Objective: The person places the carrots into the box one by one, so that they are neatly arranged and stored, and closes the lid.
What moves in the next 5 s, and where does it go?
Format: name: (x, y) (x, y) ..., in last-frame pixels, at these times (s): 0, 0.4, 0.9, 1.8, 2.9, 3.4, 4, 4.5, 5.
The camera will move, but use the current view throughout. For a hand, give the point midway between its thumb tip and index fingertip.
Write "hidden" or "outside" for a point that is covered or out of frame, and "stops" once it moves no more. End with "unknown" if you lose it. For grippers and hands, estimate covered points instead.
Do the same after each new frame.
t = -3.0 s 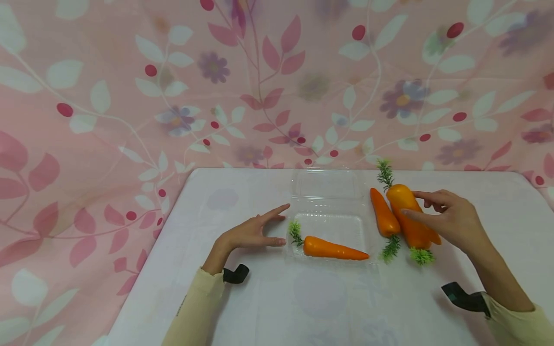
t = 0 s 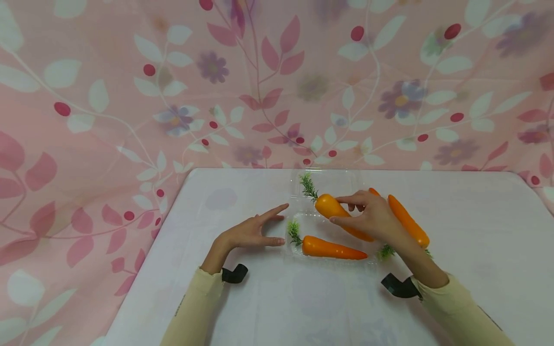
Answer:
orange toy carrot: (341, 214) (336, 222) (333, 228) (330, 233) stops
right hand: (332, 212) (327, 220) (323, 226) (320, 231) (320, 234) (325, 227) (337, 217) (354, 212) (367, 212)

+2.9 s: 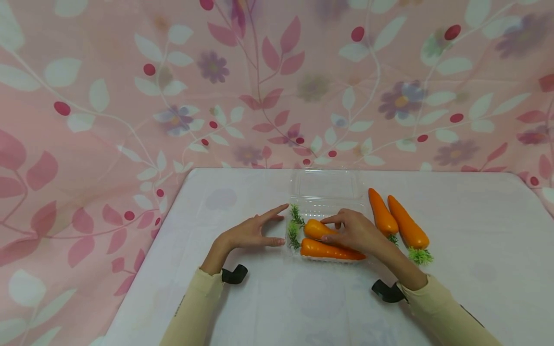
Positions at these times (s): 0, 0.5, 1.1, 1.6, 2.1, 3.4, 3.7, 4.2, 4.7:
right hand: (320, 234) (325, 227) (337, 217) (354, 212) (367, 212) (388, 215) (392, 217) (401, 223) (408, 228)

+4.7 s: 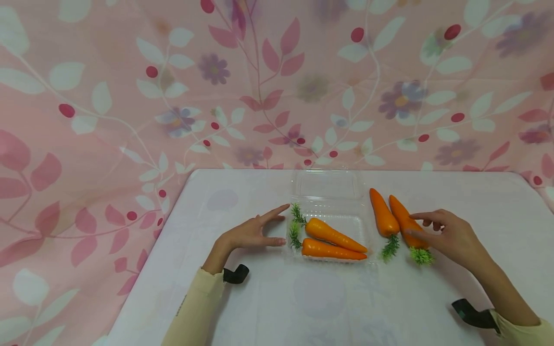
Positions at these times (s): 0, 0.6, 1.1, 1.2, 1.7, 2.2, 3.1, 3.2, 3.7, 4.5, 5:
orange toy carrot: (409, 226) (407, 225) (411, 222) (412, 222) (421, 220) (429, 220) (439, 232) (439, 233) (433, 231) (426, 230) (424, 229)
right hand: (409, 228) (411, 230) (419, 229) (421, 228) (430, 227) (443, 227) (449, 228) (449, 229) (444, 228) (441, 225) (437, 225)

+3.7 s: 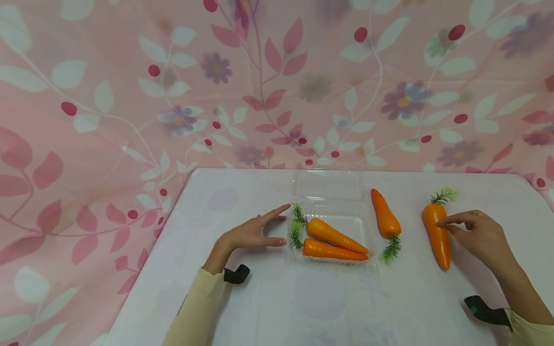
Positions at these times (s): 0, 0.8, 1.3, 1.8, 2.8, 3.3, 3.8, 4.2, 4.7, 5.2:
orange toy carrot: (437, 233) (430, 231) (429, 231) (426, 230) (426, 227) (427, 220) (413, 213) (404, 210) (388, 208) (373, 207)
right hand: (446, 229) (443, 227) (439, 226) (434, 228) (429, 226) (426, 219) (413, 212) (402, 211) (387, 210) (371, 209)

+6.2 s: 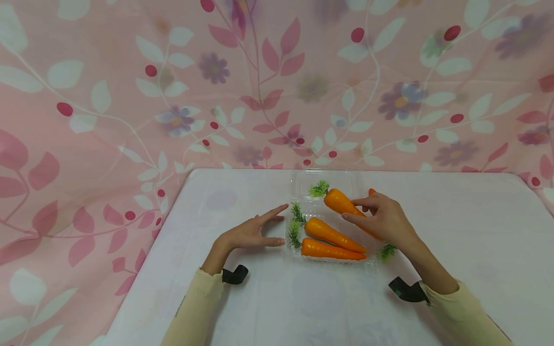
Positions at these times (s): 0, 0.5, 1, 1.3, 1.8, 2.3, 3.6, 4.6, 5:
orange toy carrot: (349, 210) (343, 212) (339, 215) (336, 217) (336, 219) (333, 222) stops
right hand: (345, 212) (339, 214) (334, 218) (333, 221) (334, 223) (334, 225) (347, 217) (367, 214) (375, 214)

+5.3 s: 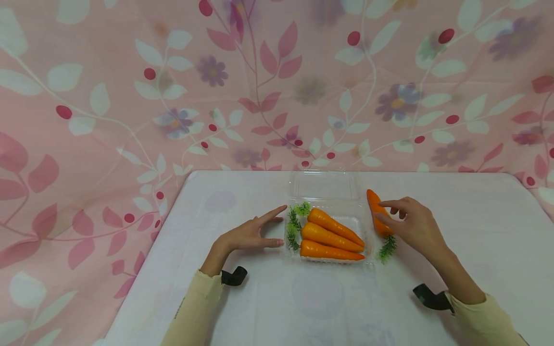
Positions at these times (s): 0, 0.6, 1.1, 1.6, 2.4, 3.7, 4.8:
orange toy carrot: (380, 214) (380, 214) (382, 215) (384, 215) (390, 214) (401, 222) (405, 221)
right hand: (378, 214) (383, 218) (382, 221) (384, 221) (390, 222) (408, 220) (409, 218)

